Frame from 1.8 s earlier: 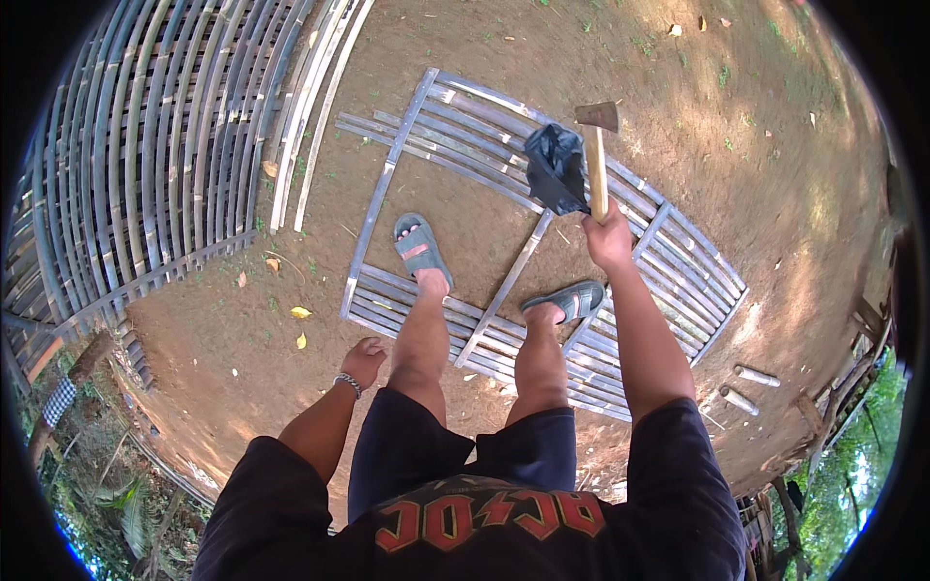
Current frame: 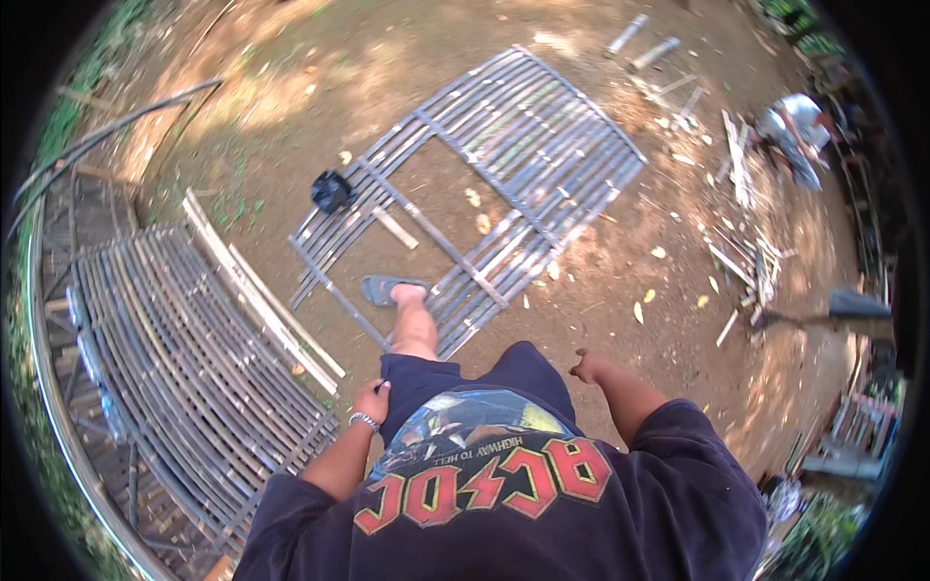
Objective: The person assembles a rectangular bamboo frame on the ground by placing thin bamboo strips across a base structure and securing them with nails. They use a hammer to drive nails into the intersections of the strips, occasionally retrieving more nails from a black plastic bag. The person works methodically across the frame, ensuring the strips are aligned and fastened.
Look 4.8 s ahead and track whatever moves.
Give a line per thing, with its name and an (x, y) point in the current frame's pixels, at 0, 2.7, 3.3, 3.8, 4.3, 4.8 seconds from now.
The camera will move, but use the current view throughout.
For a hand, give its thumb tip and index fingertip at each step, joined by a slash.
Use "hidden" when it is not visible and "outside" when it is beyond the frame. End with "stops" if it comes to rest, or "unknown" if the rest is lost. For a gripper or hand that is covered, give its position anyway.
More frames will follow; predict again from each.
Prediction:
left hand: (384, 388)/(376, 389) (640, 304)/(623, 292) (605, 227)/(591, 223) (676, 179)/(660, 175) (676, 222)/(663, 219) (636, 202)/(629, 204)

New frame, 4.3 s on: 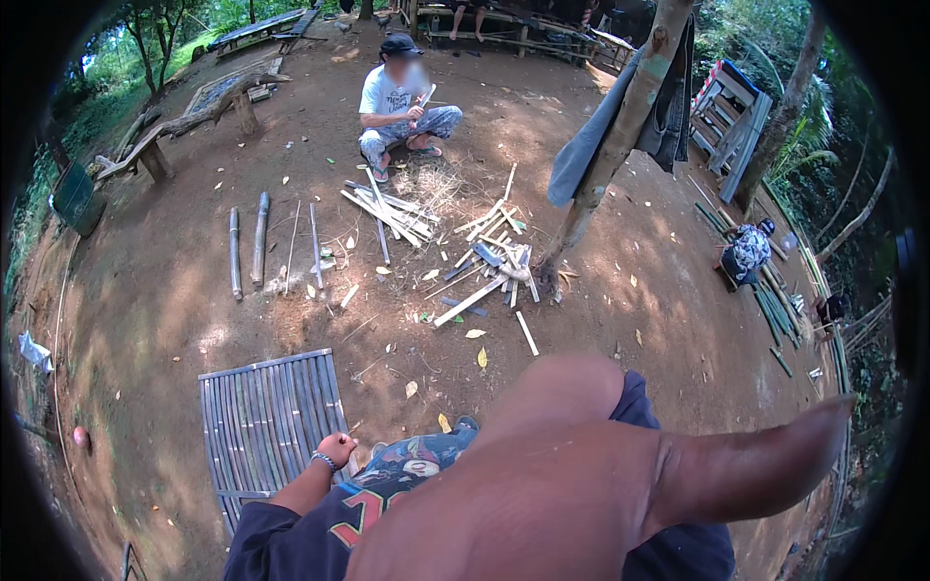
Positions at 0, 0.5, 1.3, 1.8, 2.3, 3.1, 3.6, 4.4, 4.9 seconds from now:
left hand: (355, 443)/(348, 450) (328, 459)/(326, 467) (319, 448)/(317, 454) (239, 336)/(282, 320) (227, 336)/(306, 294) (252, 323)/(315, 288) (225, 351)/(309, 312) (246, 384)/(307, 311) (326, 331)/(322, 301)

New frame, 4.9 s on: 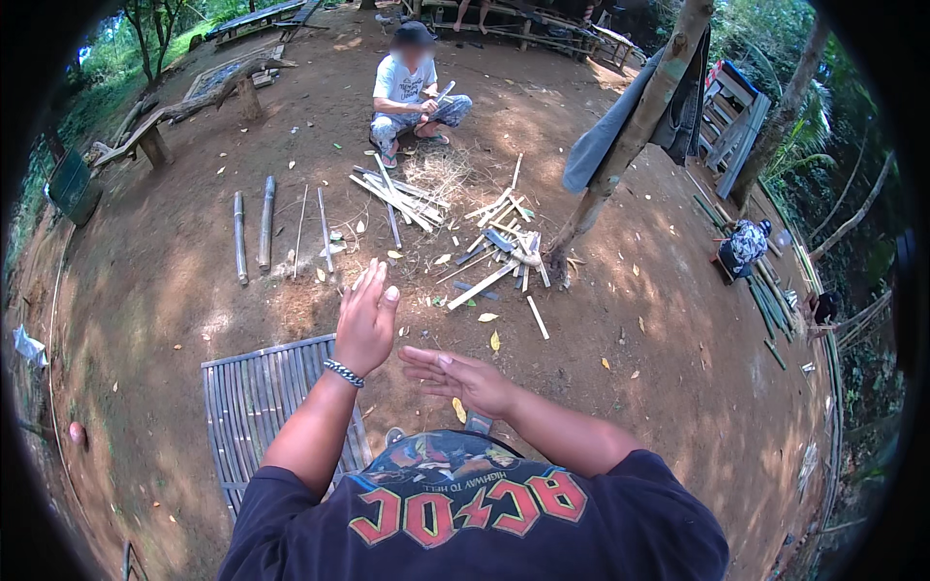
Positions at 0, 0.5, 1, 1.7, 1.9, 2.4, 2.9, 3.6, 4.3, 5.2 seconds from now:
pale bamboo strip: hidden hidden hidden hidden hidden hidden hidden (403, 174) (403, 174) (346, 231)
left hand: (393, 294)/(383, 265) outside outside (334, 509)/(323, 514) (358, 477)/(352, 490) (386, 375)/(361, 385) (377, 304)/(362, 311) (335, 281)/(328, 288) (341, 277)/(339, 280) (359, 262)/(357, 266)
right hand: (436, 357)/(409, 345) (434, 405)/(429, 400) (457, 404)/(452, 405) (540, 423)/(548, 417) (528, 420)/(536, 414) (485, 300)/(492, 301) (490, 298)/(497, 299) (393, 280)/(401, 293) (407, 302)/(415, 312) (413, 307)/(422, 317)

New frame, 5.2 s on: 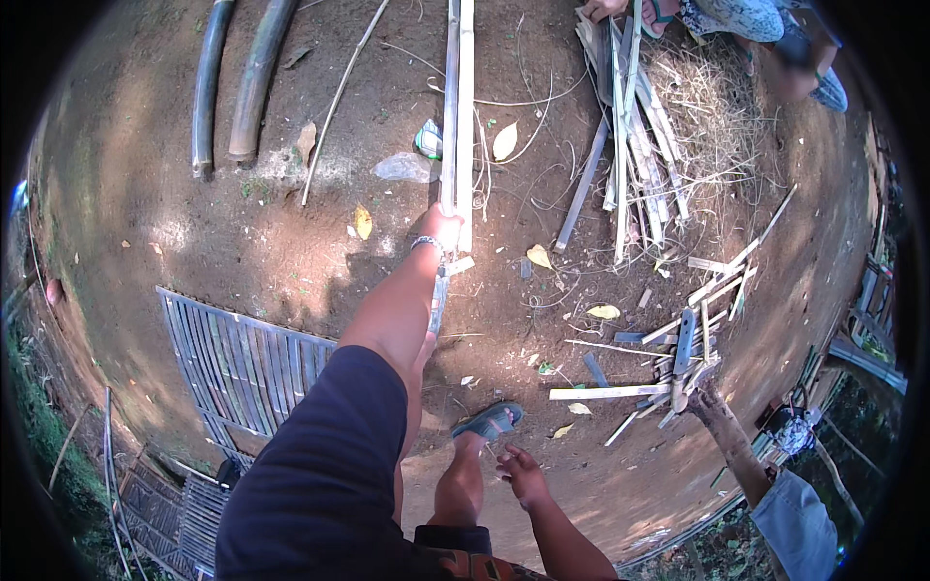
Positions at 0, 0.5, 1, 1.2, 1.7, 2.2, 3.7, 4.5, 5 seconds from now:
grey bamboo strip: (450, 102) (299, 255) outside outside outside outside outside outside outside
pale bamboo strip: (466, 116) (370, 239) (556, 540) (474, 546) (333, 576) outside outside outside outside
left hand: (460, 217)/(451, 211) (344, 368)/(351, 361) outside outside outside outside outside outside outside
right hand: (500, 459)/(503, 449) (518, 492)/(522, 465) outside outside outside outside outside outside outside

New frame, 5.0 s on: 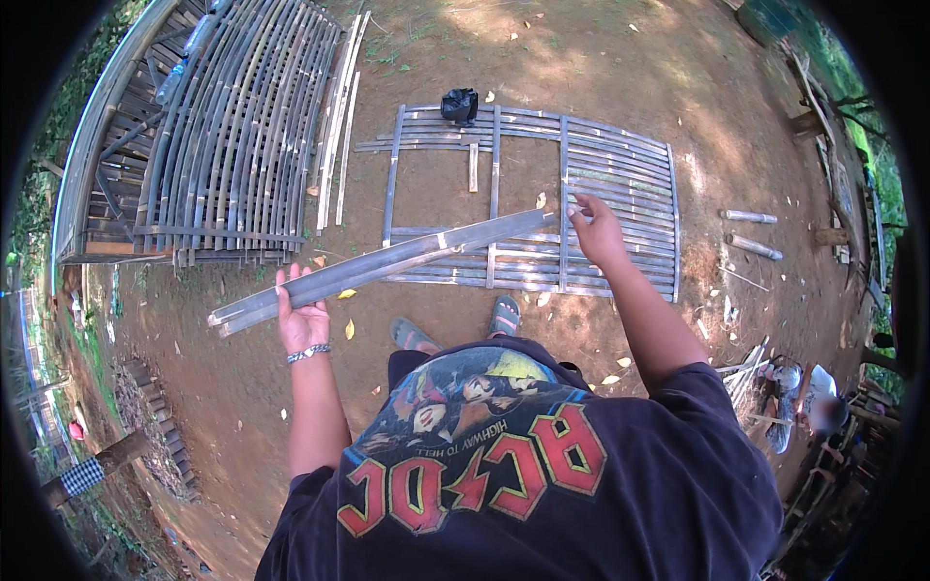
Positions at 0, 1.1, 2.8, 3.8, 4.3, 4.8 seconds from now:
wooden-handled hatchet hammer: (474, 166) (474, 166) (474, 166) (498, 143) (490, 132) (489, 136)
grey bamboo strip: (389, 259) (304, 225) (380, 176) (419, 179) (423, 179) (454, 181)
pale bamboo strip: (389, 270) (285, 232) (376, 169) (397, 173) (407, 174) (448, 176)
left hand: (277, 285)/(281, 270) (256, 214)/(281, 207) (363, 183)/(366, 183) (441, 183)/(442, 183) stops
right hand: (568, 213)/(576, 197) (419, 272)/(425, 250) (402, 177)/(405, 172) (493, 152)/(502, 139) (491, 142)/(498, 130) (513, 174)/(520, 167)

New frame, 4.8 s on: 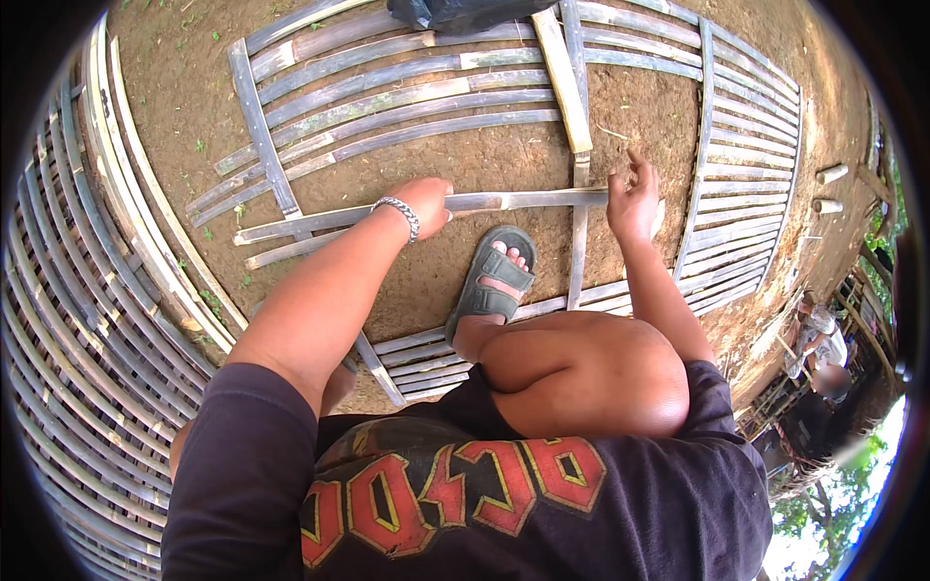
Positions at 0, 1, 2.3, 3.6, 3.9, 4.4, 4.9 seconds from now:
grey bamboo strip: (468, 202) (423, 202) (424, 201) (483, 158) (482, 156) (480, 146) (454, 151)
pale bamboo strip: (459, 214) (416, 223) stops
left hand: (446, 215)/(441, 204) (377, 213)/(373, 191) (372, 214)/(366, 196) (395, 222)/(390, 193) (332, 231)/(314, 208) (314, 215)/(280, 211) (312, 218)/(279, 214)
right hand: (613, 171)/(627, 152) (535, 206)/(529, 188) (537, 205)/(533, 190) (621, 192)/(617, 170) (616, 177)/(607, 155) (611, 158)/(602, 135) (569, 149)/(560, 128)

